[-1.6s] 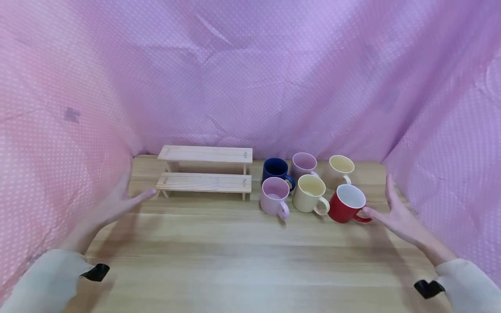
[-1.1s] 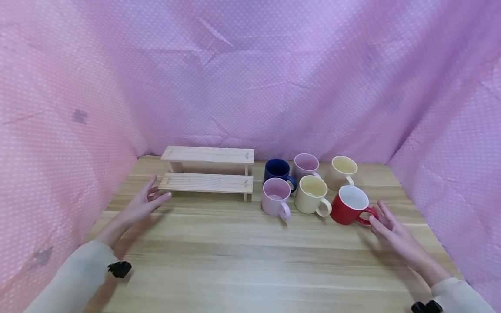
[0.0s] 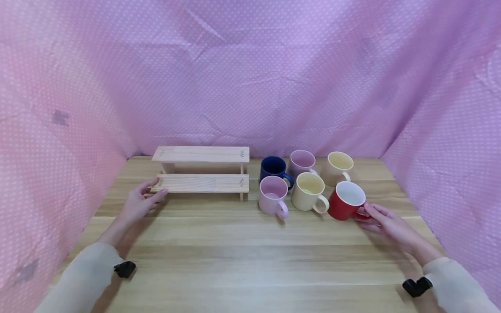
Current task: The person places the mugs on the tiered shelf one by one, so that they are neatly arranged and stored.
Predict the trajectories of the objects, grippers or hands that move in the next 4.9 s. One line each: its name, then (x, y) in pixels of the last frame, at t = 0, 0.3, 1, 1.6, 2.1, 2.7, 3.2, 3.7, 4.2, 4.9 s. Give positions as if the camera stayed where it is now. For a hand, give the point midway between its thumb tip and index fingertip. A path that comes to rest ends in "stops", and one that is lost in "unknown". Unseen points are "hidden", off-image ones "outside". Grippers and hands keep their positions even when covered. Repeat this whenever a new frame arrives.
red mug with white interior: (347, 201) (346, 201) (352, 198) (328, 173) (268, 158) (209, 144) (181, 139) (175, 139) stops
right hand: (363, 212) (363, 211) (372, 206) (355, 186) (291, 166) (220, 148) (186, 144) (179, 145) (179, 144) (183, 141)

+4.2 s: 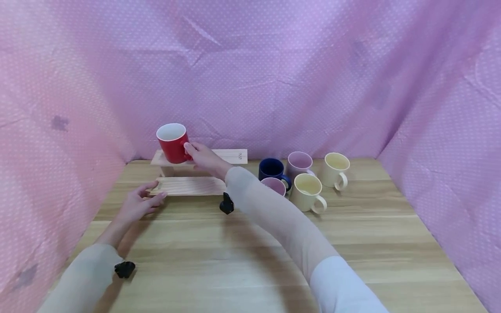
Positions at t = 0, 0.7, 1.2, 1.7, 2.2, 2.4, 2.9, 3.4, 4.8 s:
right hand: (178, 147) (182, 145) (211, 144) (301, 155) (338, 193) (331, 203) (321, 207) (319, 204) (322, 200)

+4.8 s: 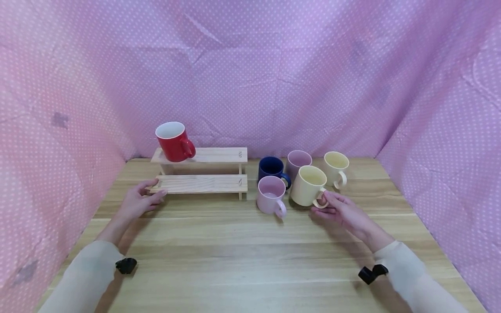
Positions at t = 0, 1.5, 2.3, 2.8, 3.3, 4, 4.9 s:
pale yellow mug: (308, 185) (232, 138) (209, 140) stops
right hand: (321, 199) (242, 145) (216, 144) (216, 147) (216, 148) (228, 152) (282, 169)

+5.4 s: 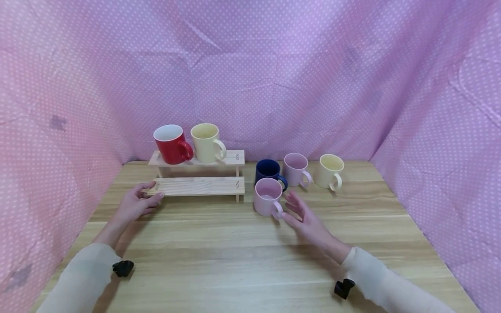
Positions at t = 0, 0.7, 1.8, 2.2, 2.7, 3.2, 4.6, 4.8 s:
pink mug: (268, 197) (270, 198) (266, 199) (266, 200) (264, 193) (258, 154) (233, 144) (232, 144)
right hand: (285, 204) (275, 213) (275, 215) (275, 216) (277, 205) (271, 166) (241, 151) (241, 151)

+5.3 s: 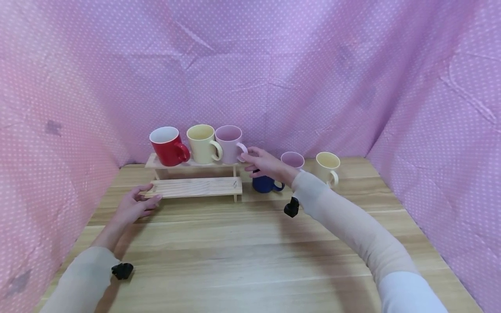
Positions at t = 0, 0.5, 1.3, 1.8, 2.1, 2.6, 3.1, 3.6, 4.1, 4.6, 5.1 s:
pale yellow mug: (326, 168) (326, 168) (326, 168) (326, 168) (325, 170) (325, 170) (327, 171) (339, 159) (308, 157) (248, 162) (195, 175)
right hand: (239, 153) (273, 147) (343, 172) (330, 184) (330, 180) (328, 181) (330, 183) (345, 175) (325, 177) (264, 177) (208, 188)

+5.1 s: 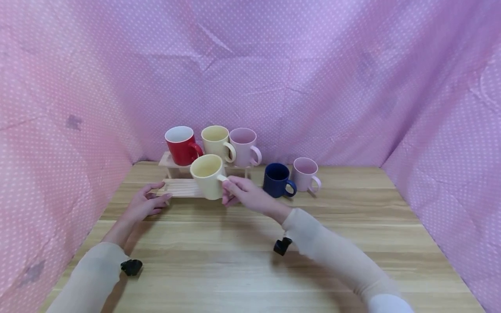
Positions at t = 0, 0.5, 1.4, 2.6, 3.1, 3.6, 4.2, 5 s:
pale yellow mug: (209, 177) (186, 179) (179, 178) stops
pink mug: (305, 174) (305, 174) (305, 174) (305, 174) (305, 174) (304, 174) (304, 173) (311, 163)
right hand: (221, 190) (195, 190) (185, 190) (329, 174) (312, 187) (312, 183) (312, 183) (324, 180)

